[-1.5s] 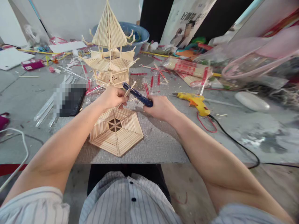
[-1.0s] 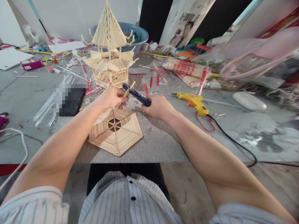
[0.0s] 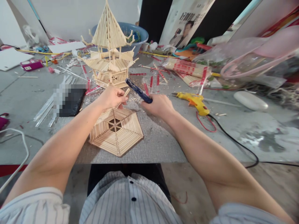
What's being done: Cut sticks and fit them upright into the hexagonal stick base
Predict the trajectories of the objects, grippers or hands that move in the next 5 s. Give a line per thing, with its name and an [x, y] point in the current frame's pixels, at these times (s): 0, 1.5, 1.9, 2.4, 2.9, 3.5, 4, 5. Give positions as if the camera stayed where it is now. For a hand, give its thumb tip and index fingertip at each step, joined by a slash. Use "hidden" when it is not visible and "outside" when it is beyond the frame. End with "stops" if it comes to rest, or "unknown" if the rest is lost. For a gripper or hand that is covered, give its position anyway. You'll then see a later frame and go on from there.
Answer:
blue pipe cutter: [140, 92] [141, 98] [141, 100] [140, 100] [140, 99] stops
bunch of short wooden sticks: [125, 95] [115, 98] [116, 98] [116, 98] [120, 92] [134, 102] [121, 90] [116, 93]
left hand: [128, 100]/[127, 104] [113, 103]/[112, 104] [115, 103]/[114, 104] [115, 101]/[113, 102] [122, 93]/[119, 98] [143, 105]/[137, 109] [126, 92]/[125, 91] [121, 96]/[118, 94]
right hand: [143, 103]/[145, 104] [140, 106]/[149, 98] [137, 109]/[149, 99] [137, 108]/[148, 97] [140, 98]/[139, 94] [137, 96]/[139, 99] [137, 97]/[138, 98] [135, 103]/[136, 106]

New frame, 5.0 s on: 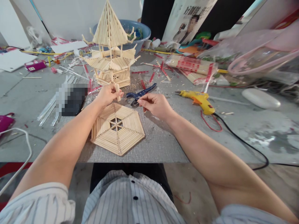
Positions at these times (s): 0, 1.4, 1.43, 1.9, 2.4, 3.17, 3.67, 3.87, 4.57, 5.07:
bunch of short wooden sticks: [118, 91] [118, 92] [118, 92] [117, 93] [118, 92] [116, 85] [124, 92] [126, 98] [135, 105] [132, 97]
long wooden chopstick: hidden hidden hidden hidden hidden [161, 63] [144, 90] [143, 91] [153, 87] [157, 84]
long wooden chopstick: hidden hidden hidden hidden hidden [161, 64] [144, 91] [144, 92] [153, 89] [158, 85]
red and clear chopstick wrapper: hidden hidden hidden hidden hidden [157, 62] [134, 90] [135, 92] [137, 94] [147, 90]
left hand: [122, 94]/[120, 93] [122, 96]/[121, 94] [122, 96]/[121, 94] [120, 95]/[121, 93] [120, 96]/[120, 98] [117, 89]/[120, 91] [129, 93]/[126, 92] [129, 99]/[126, 99] [132, 103]/[129, 105] [141, 99]/[130, 108]
right hand: [136, 102]/[138, 104] [136, 102]/[137, 105] [137, 102]/[137, 105] [143, 91]/[141, 93] [163, 74]/[163, 72] [172, 62]/[173, 62] [153, 89]/[157, 89] [156, 82]/[159, 86] [150, 85]/[148, 90] [170, 68]/[157, 79]

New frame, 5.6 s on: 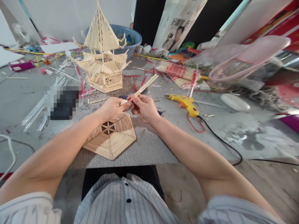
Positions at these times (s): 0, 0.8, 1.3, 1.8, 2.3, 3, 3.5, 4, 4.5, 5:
bunch of short wooden sticks: [124, 103] [99, 90] [98, 85] [107, 95] [118, 107] [118, 100] [123, 100] [123, 101] [127, 105] [119, 98]
long wooden chopstick: [144, 87] [180, 78] [151, 88] [145, 93] [137, 100] [115, 79] [118, 80] [122, 75] [139, 79] [124, 73]
long wooden chopstick: [145, 88] [180, 79] [151, 90] [145, 94] [137, 101] [115, 80] [118, 80] [121, 76] [138, 80] [168, 70]
red and clear chopstick wrapper: [131, 100] [108, 87] [107, 84] [87, 93] stops
left hand: [132, 102]/[120, 112] [104, 94]/[99, 97] [103, 90]/[96, 85] unknown
right hand: [132, 94]/[129, 101] [201, 72]/[193, 76] [165, 73]/[160, 82] [159, 74]/[153, 85] [148, 79]/[143, 90] [129, 104]/[137, 80] [122, 112]/[136, 80] [121, 115]/[126, 85] [130, 99]/[130, 104] [155, 80]/[147, 83]

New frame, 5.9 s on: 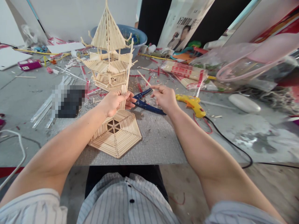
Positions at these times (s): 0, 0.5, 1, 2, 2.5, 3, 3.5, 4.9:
blue pipe cutter: [143, 103] [143, 103] [143, 103] [143, 103] [143, 103] [143, 103] [143, 103] [141, 95]
bunch of short wooden sticks: [122, 96] [125, 101] [130, 108] [133, 102] [108, 98] [104, 99] [98, 100] [98, 100]
long wooden chopstick: [129, 70] [137, 75] [150, 85] [157, 85] [157, 86] [155, 86] [146, 81] [130, 57]
long wooden chopstick: [146, 80] [137, 91] stops
left hand: [130, 93]/[132, 96] [134, 98]/[135, 102] [142, 110]/[141, 113] [136, 102]/[133, 110] [109, 101]/[106, 105] [119, 97]/[117, 99] [138, 107]/[135, 109] [128, 88]/[127, 91]
right hand: [154, 93]/[149, 87] [139, 95]/[136, 97] [134, 100]/[134, 104] [139, 94]/[141, 99] [142, 92]/[143, 97] [139, 93]/[142, 99] [135, 95]/[136, 97] [145, 100]/[146, 101]

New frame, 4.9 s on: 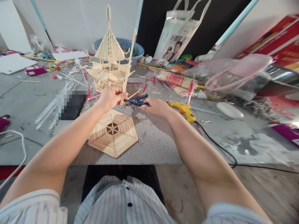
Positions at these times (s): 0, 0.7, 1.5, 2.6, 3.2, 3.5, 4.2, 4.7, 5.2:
blue pipe cutter: [139, 101] [153, 85] [166, 90] [136, 105] [136, 104] [136, 105] [135, 106] stops
long wooden chopstick: [129, 68] [129, 81] [136, 85] [142, 83] [143, 85] [143, 87] [140, 88] [138, 89] [136, 89]
left hand: [127, 95]/[126, 97] [128, 106]/[127, 107] [132, 112]/[131, 114] [124, 108]/[121, 112] [123, 107]/[119, 112] [123, 107]/[120, 112] [123, 107]/[122, 110] [123, 108]/[121, 112] [122, 107]/[119, 113]
right hand: [143, 106]/[143, 107] [152, 100]/[154, 104] [146, 106]/[144, 100] [141, 115]/[138, 103] [141, 115]/[138, 103] [141, 115]/[138, 103] [141, 115]/[141, 111] [140, 116]/[141, 114] [138, 115]/[141, 114]

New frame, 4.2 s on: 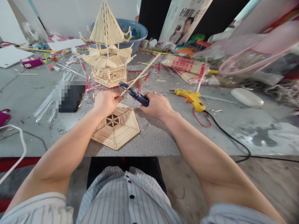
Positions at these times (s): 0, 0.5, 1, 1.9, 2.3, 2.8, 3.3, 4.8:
blue pipe cutter: [135, 95] [135, 95] [133, 95] [132, 95] [131, 94] [130, 93] [133, 95] [138, 92]
long wooden chopstick: [141, 75] [139, 75] [136, 76] [134, 77] [132, 77] [131, 77] hidden hidden
left hand: [122, 98]/[121, 101] [122, 98]/[120, 103] [121, 98]/[118, 104] [120, 97]/[117, 103] [119, 97]/[116, 103] [119, 97]/[116, 104] [118, 96]/[115, 103] [111, 94]/[108, 97]
right hand: [142, 106]/[142, 102] [141, 106]/[143, 104] [139, 106]/[142, 104] [138, 105]/[140, 105] [137, 104]/[139, 104] [136, 104]/[139, 103] [137, 104]/[141, 103] [138, 101]/[144, 94]

